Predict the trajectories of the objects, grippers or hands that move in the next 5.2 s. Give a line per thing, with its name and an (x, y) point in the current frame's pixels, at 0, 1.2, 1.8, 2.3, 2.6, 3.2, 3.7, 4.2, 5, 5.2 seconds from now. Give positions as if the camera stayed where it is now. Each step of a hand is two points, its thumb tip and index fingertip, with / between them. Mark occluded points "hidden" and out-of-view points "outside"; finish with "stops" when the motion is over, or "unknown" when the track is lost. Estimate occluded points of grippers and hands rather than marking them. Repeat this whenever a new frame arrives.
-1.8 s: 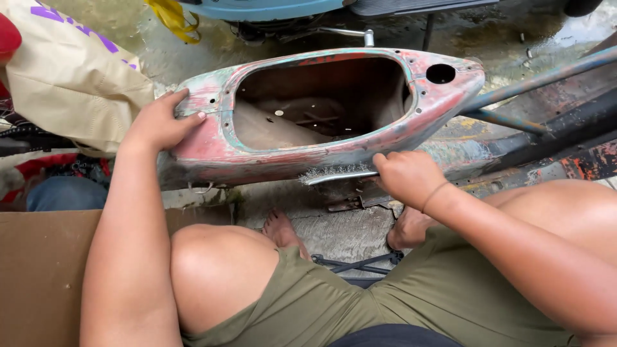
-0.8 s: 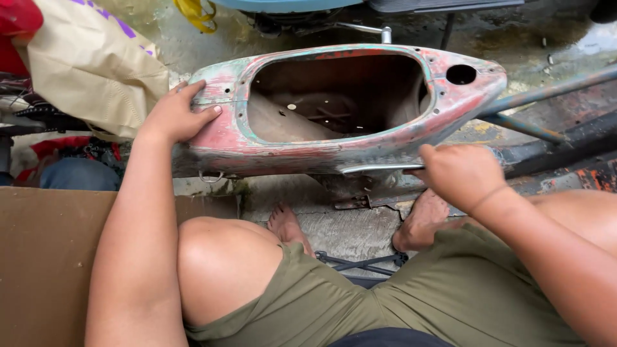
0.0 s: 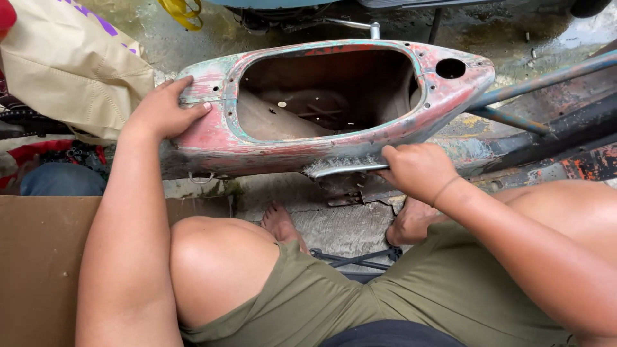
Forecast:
wire brush with red handle: (357, 167) (373, 158) (361, 174) (355, 175) (380, 162) (365, 173) (382, 161) (374, 165) (371, 168) (347, 177)
left hand: (207, 107)/(189, 77) (206, 110)/(191, 80) (205, 109)/(192, 83) (205, 108)/(192, 81) (208, 109)/(189, 80) (207, 107)/(191, 79) (204, 106)/(186, 78) (209, 109)/(193, 79) (209, 106)/(172, 57) (208, 107)/(177, 65)
right hand: (375, 173)/(398, 163) (422, 162)/(425, 157) (403, 176)/(406, 173) (397, 177)/(399, 174) (426, 164)/(431, 165) (411, 172)/(414, 171) (432, 164)/(439, 164) (425, 168)/(430, 162) (423, 169)/(427, 169) (398, 173)/(403, 171)

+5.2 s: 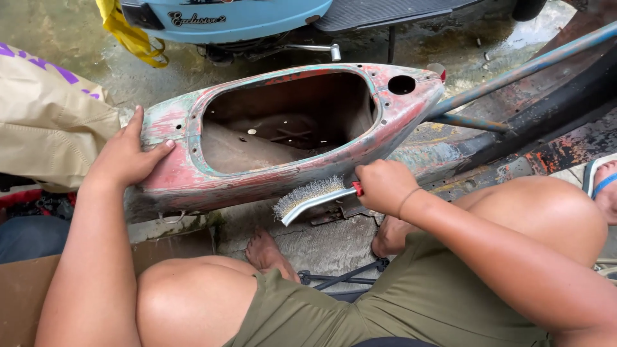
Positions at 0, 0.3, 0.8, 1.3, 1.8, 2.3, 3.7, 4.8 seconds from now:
wire brush with red handle: (320, 197) (330, 190) (339, 185) (341, 188) (340, 177) (336, 180) (317, 199) (309, 194)
left hand: (170, 145)/(136, 107) (171, 144)/(141, 114) (171, 144)/(143, 112) (171, 145)/(145, 115) (171, 147)/(145, 114) (172, 145)/(145, 114) (172, 145)/(146, 115) (169, 144)/(141, 115)
right hand: (368, 188)/(373, 185) (377, 189)/(380, 185) (386, 182)/(393, 181) (384, 190)/(388, 173) (383, 173)/(383, 169) (380, 173)/(377, 166) (369, 187)/(366, 185) (362, 185)/(359, 182)

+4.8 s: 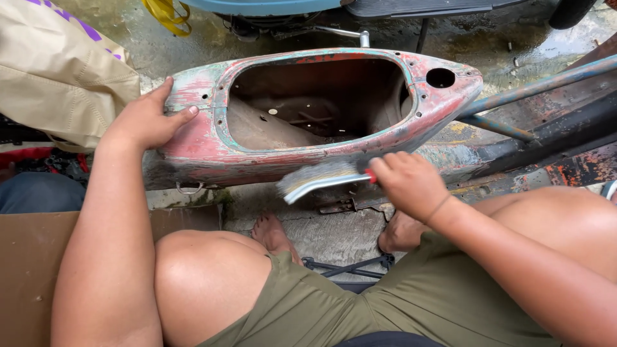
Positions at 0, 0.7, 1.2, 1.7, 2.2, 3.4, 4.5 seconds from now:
wire brush with red handle: (329, 179) (357, 190) (320, 197) (329, 201) (354, 197) (336, 195) (333, 209)
right hand: (385, 177)/(381, 172) (404, 181)/(403, 173) (355, 204)/(362, 200) (372, 212)/(373, 198) (395, 206)/(399, 201) (347, 222)/(350, 218) (345, 244)/(346, 240)

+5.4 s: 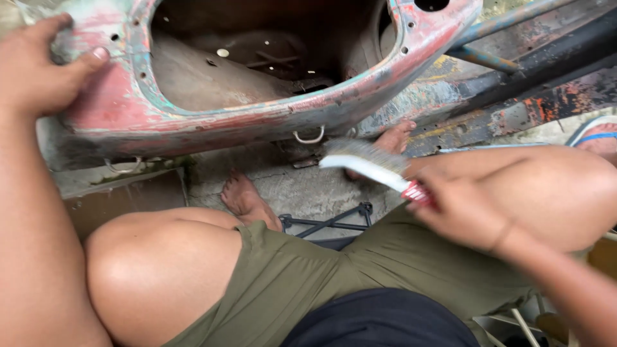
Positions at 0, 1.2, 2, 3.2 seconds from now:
wire brush with red handle: (371, 169) (298, 155) (347, 145) (330, 152)
right hand: (413, 206)/(412, 181) (335, 171)/(343, 158) (394, 146)/(389, 133) (360, 170)/(382, 146)

